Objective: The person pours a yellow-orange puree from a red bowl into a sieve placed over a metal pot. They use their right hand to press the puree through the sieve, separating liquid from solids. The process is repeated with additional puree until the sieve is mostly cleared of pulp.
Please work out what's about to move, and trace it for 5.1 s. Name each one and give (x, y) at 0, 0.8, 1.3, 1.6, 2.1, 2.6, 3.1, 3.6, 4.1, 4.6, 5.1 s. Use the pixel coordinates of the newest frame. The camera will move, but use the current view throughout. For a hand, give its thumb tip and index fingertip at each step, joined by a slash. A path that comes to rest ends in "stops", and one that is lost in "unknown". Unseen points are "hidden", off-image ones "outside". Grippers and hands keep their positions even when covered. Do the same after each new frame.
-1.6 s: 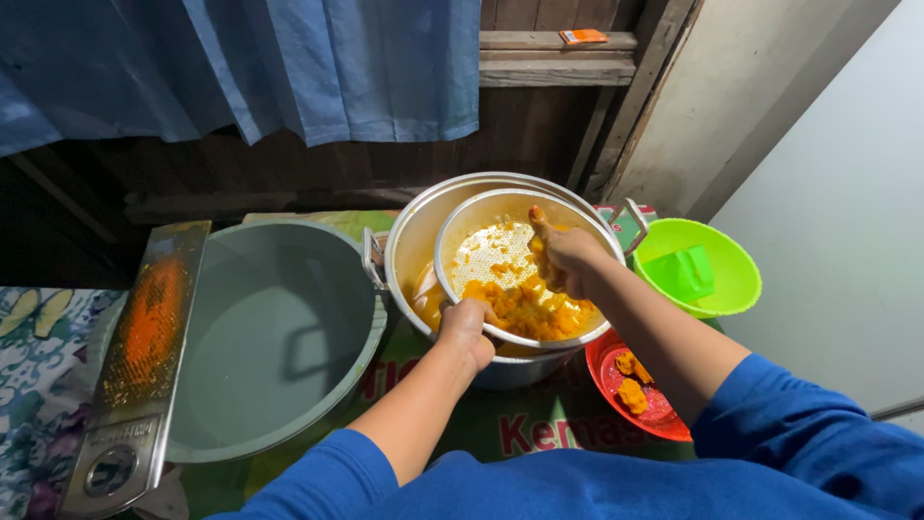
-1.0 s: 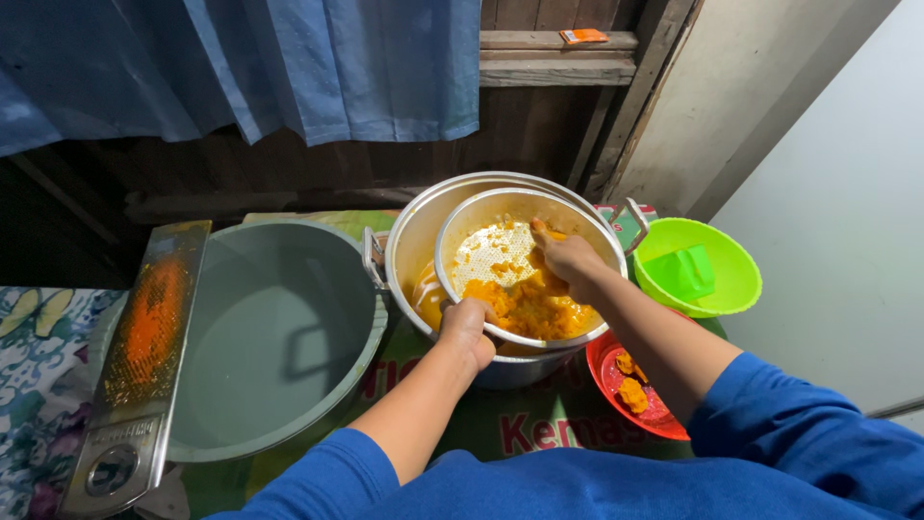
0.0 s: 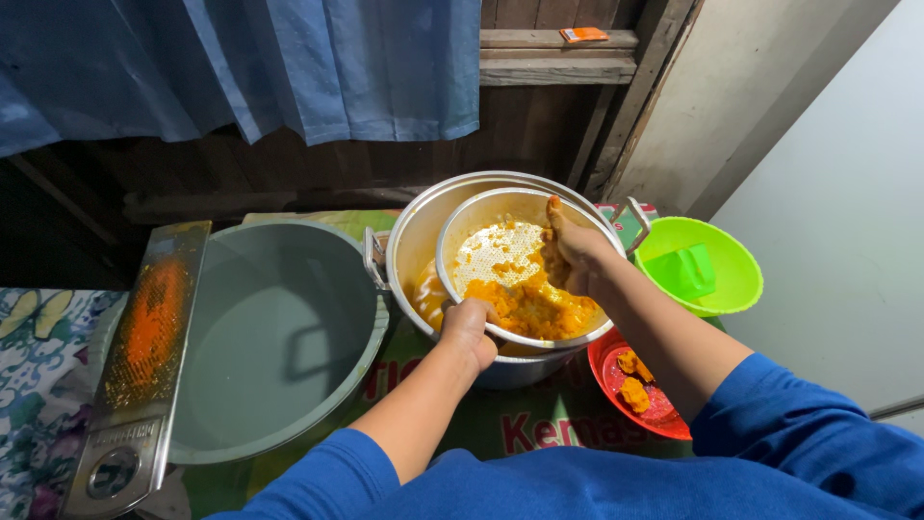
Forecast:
left hand: (491, 316)/(472, 290) (492, 310)/(485, 293) (491, 315)/(476, 283) (492, 313)/(481, 284) (494, 311)/(491, 292) (491, 314)/(475, 289) (490, 311)/(481, 293) (495, 309)/(491, 289) (490, 314)/(474, 290) stops
right hand: (552, 199)/(552, 240) (554, 216)/(548, 249) (562, 227)/(548, 235) (543, 247)/(536, 239) (531, 223)/(565, 253) (542, 213)/(558, 259) (558, 218)/(558, 260) (559, 231)/(544, 245) (548, 223)/(550, 249) (549, 217)/(558, 267) (574, 223)/(558, 268)

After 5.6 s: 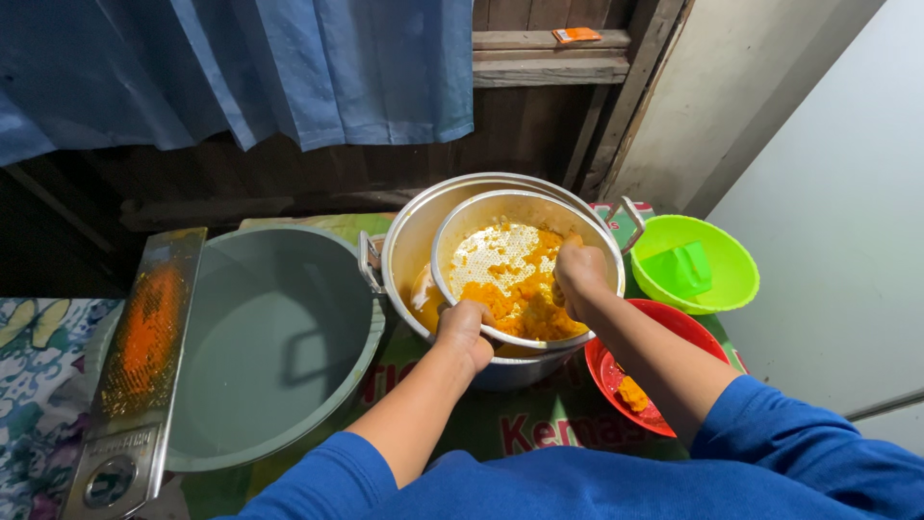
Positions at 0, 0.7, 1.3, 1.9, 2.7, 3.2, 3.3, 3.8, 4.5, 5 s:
orange pulp: (534, 305) (544, 303) (539, 307) (521, 308) (545, 313) (550, 286) (554, 273) (556, 274) (558, 287) (552, 279)
right hand: (575, 236)/(558, 271) (571, 267)/(566, 266) (624, 256)/(630, 272) (520, 292)/(509, 279) (545, 333)/(542, 310) (549, 263)/(537, 262) (562, 237)/(545, 253) (546, 221)/(540, 248) (564, 228)/(554, 254) (549, 242)/(543, 253)

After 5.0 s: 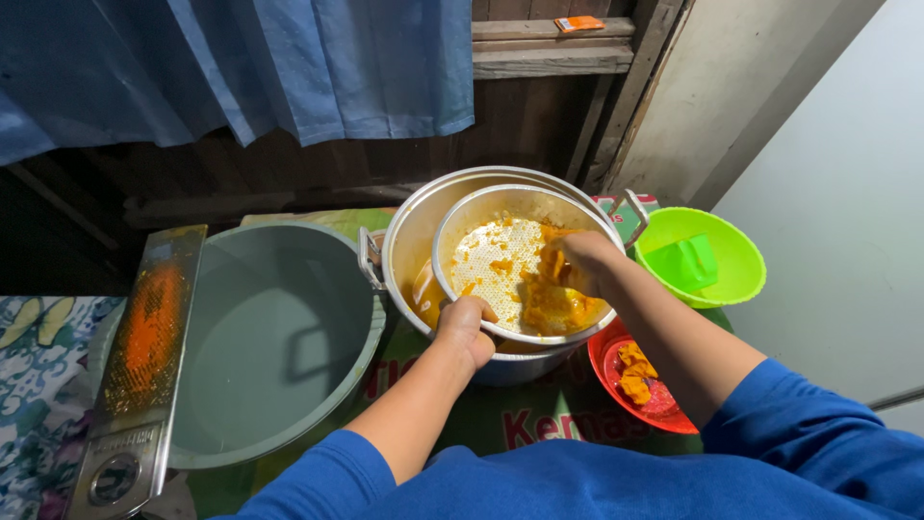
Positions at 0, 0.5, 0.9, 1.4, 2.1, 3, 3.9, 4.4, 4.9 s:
right hand: (550, 235)/(545, 246) (546, 232)/(538, 230) (547, 199)/(563, 237) (570, 194)/(565, 239) (552, 214)/(542, 233) (520, 240)/(550, 265) (550, 219)/(554, 257) (564, 221)/(565, 256) (567, 225)/(565, 257)

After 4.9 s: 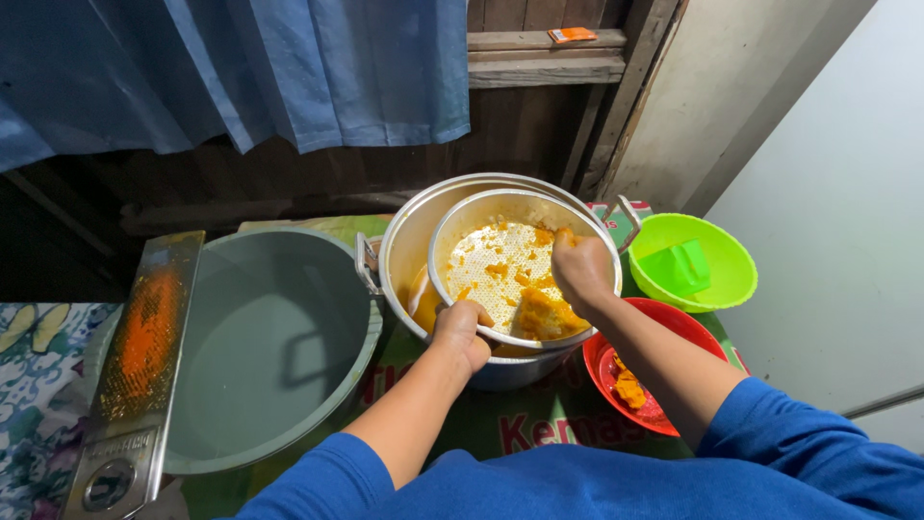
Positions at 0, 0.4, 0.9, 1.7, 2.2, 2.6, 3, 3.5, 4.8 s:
orange pulp: (556, 289) (553, 295) (562, 296) (554, 305) (548, 306) (547, 310) (537, 315) (550, 304) (526, 321)
right hand: (562, 231)/(560, 263) (557, 239)/(556, 271) (568, 270)/(563, 262) (574, 242)/(578, 238) (536, 243)/(533, 213) (509, 247)/(493, 230) (476, 257)/(454, 243) (544, 253)/(520, 235) (537, 291)/(521, 285)

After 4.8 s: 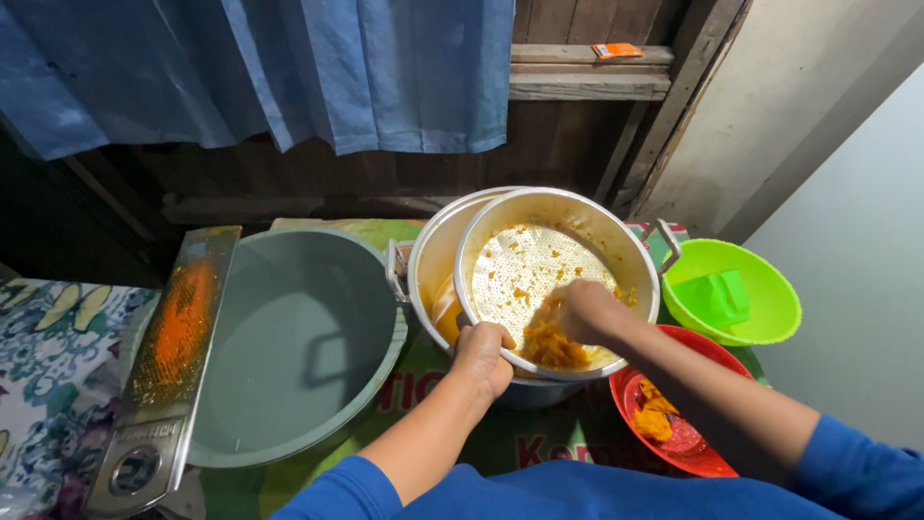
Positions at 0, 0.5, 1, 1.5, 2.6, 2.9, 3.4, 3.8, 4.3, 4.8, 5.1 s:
orange pulp: (553, 342) (552, 341) (559, 351) (555, 349) (576, 347) (566, 351) (532, 346) (509, 324) (542, 300) (553, 302) (560, 301)
left hand: (510, 336)/(509, 318) (508, 337)/(508, 319) (508, 335)/(509, 317) (508, 336)/(511, 320) (509, 339)/(513, 316) (508, 330)/(508, 306) (492, 303)/(503, 296) (469, 292)/(491, 292) (473, 292)/(492, 292) stops
right hand: (567, 312)/(551, 305) (557, 296)/(537, 280) (527, 305)/(508, 288) (503, 275)/(486, 255) (596, 300)/(584, 275) (563, 318)/(585, 307) (530, 355)/(536, 344) (514, 324)/(493, 315) (528, 272)/(525, 285) (532, 255)/(541, 298) (543, 254)/(541, 294)

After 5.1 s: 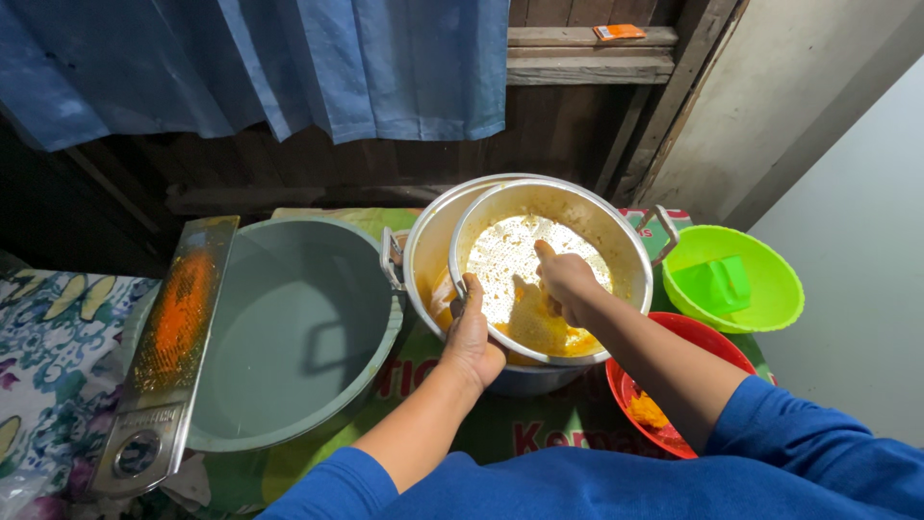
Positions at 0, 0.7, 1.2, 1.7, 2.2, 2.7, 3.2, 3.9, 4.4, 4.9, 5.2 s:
orange pulp: (556, 286) (546, 282) (540, 283) (561, 291) (563, 284) (574, 230) (571, 214) (510, 302) (547, 211) (549, 255) (543, 285)
left hand: (470, 274)/(488, 273) (470, 277)/(482, 277) (471, 277)/(490, 278) (472, 278)/(480, 280) (474, 276)/(490, 280) (476, 277)/(494, 276) (485, 276)/(491, 284) (482, 280)/(488, 285) stops
right hand: (538, 239)/(537, 279) (538, 263)/(530, 272) (531, 253)/(523, 266) (538, 232)/(558, 284) (551, 243)/(551, 284) (567, 248)/(569, 235) (564, 224)/(578, 215) (520, 307)/(507, 302) (530, 219)/(523, 207) (541, 270)/(534, 255) (551, 288)/(533, 278)

